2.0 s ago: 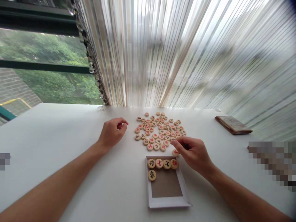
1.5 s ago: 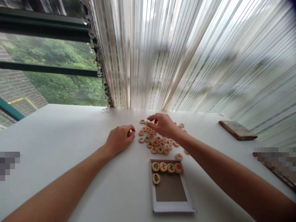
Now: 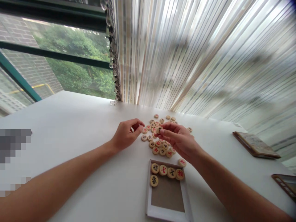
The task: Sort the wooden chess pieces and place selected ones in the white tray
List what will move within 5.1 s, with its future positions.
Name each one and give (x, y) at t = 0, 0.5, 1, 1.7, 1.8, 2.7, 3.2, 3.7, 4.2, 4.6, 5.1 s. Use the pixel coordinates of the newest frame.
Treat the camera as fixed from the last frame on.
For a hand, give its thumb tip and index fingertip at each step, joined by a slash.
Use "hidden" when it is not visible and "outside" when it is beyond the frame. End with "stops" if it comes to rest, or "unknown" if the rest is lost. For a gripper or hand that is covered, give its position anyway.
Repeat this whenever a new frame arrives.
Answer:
round wooden chess piece with black character: (160, 129) (156, 134) (156, 135) (156, 135) (156, 135) (158, 137) (158, 139) (158, 136) (160, 139) (159, 139) (158, 138)
left hand: (143, 127)/(145, 129) (158, 139)/(157, 136) (157, 135)/(157, 134) (156, 136)/(158, 134) (155, 135)/(158, 133) (159, 144)/(160, 133) (157, 144)/(161, 135) (159, 143)/(161, 133) (158, 146)/(162, 135) (160, 147)/(163, 136) (159, 144)/(160, 134)
right hand: (160, 131)/(161, 128) (157, 135)/(158, 133) (156, 139)/(157, 134) (158, 136)/(156, 133) (158, 134)/(155, 130) (155, 143)/(155, 134) (156, 137)/(159, 140) (156, 143)/(156, 135) (155, 144)/(159, 140) (156, 142)/(158, 141) (156, 141)/(155, 136)

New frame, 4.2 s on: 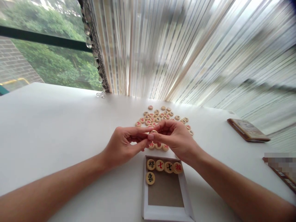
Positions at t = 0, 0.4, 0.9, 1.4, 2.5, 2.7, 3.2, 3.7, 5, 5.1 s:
round wooden chess piece with black character: (154, 133) (152, 133) (151, 133) (149, 132) (151, 132) (150, 131) (148, 129) (149, 130) stops
left hand: (152, 142)/(156, 129) (154, 142)/(157, 129) (153, 139)/(154, 128) (150, 134)/(154, 128) (148, 137)/(152, 128) (149, 138)/(153, 128) (149, 135)/(147, 125) (149, 135)/(148, 126) (150, 137)/(152, 129) (150, 136)/(151, 130)
right hand: (148, 140)/(153, 134) (148, 137)/(152, 135) (149, 137)/(147, 131) (150, 136)/(147, 126) (147, 142)/(150, 130) (147, 140)/(149, 130) (148, 140)/(149, 126) (150, 139)/(148, 127) (148, 141)/(146, 128) (149, 140)/(145, 129)

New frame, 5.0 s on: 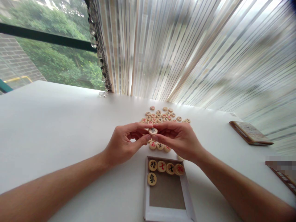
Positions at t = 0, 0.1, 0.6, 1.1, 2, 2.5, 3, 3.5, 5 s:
round wooden chess piece with black character: (153, 131) (153, 131) (152, 132) (155, 138) (153, 136) (153, 137) (152, 135) (152, 136) (157, 181)
left hand: (153, 138)/(154, 129) (153, 137)/(154, 131) (154, 141)/(155, 128) (153, 144)/(157, 134) (156, 143)/(156, 132) (155, 144)/(155, 133) (155, 142)/(151, 135) (152, 139)/(149, 137) (146, 139)/(152, 141)
right hand: (151, 141)/(149, 128) (152, 140)/(148, 130) (152, 134)/(156, 144) (146, 145)/(155, 145) (149, 144)/(151, 140) (149, 142)/(149, 140) (153, 140)/(148, 139) (153, 142)/(145, 135) (160, 185)/(156, 182)

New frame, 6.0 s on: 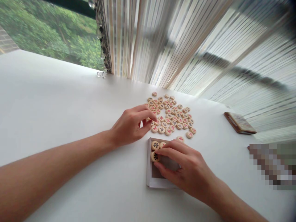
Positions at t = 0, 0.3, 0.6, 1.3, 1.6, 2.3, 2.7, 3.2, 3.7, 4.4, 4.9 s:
left hand: (150, 122)/(156, 123) (149, 121)/(156, 123) (149, 118)/(153, 119) (141, 107)/(140, 108) (141, 107)/(140, 108) stops
right hand: (159, 160)/(155, 156) (168, 154)/(166, 150) (185, 121)/(182, 123) (181, 103)/(176, 113) (181, 103)/(175, 112) (179, 103)/(175, 114) (178, 104)/(174, 114) (178, 104)/(176, 117) (178, 104)/(176, 117) (178, 104)/(174, 115) (177, 104)/(174, 115)

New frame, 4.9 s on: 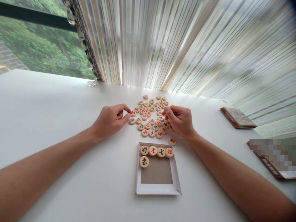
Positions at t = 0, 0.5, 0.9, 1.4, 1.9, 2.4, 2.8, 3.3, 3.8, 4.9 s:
left hand: (130, 115)/(130, 116) (130, 115)/(130, 116) (130, 115)/(130, 116) (130, 115)/(130, 116) (130, 116)/(130, 116) (130, 116)/(131, 117) (130, 116)/(131, 116) (130, 116)/(131, 116) (128, 112)/(129, 113) (147, 98)/(145, 99)
right hand: (164, 107)/(164, 118) (164, 107)/(163, 118) (164, 107)/(163, 118) (164, 107)/(164, 118) (164, 107)/(163, 118) (164, 108)/(164, 118) (164, 108)/(163, 118) (164, 108)/(163, 118) (170, 103)/(164, 114) (183, 98)/(181, 100)

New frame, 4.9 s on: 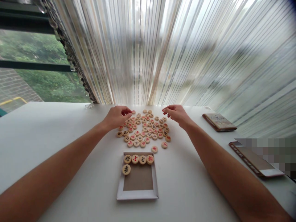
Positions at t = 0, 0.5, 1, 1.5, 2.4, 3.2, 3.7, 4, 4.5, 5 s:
round wooden chess piece with red character: hidden hidden hidden hidden (134, 120) (148, 131) (132, 144) (130, 151) (129, 154) (128, 157)
left hand: (132, 115)/(132, 115) (124, 120)/(123, 119) (124, 123)/(124, 123) (123, 124)/(124, 125) (118, 121)/(122, 121) (119, 122)/(123, 121) (130, 143)/(134, 142) (131, 153)/(133, 150) (130, 154)/(133, 152) (133, 157)/(133, 153)
right hand: (164, 111)/(163, 112) (163, 124)/(164, 124) (161, 126)/(160, 127) (155, 122)/(159, 125) (133, 119)/(136, 122) (145, 131)/(148, 129) (130, 147)/(133, 140) (129, 154)/(131, 148) (129, 155)/(131, 150) (126, 160)/(131, 152)

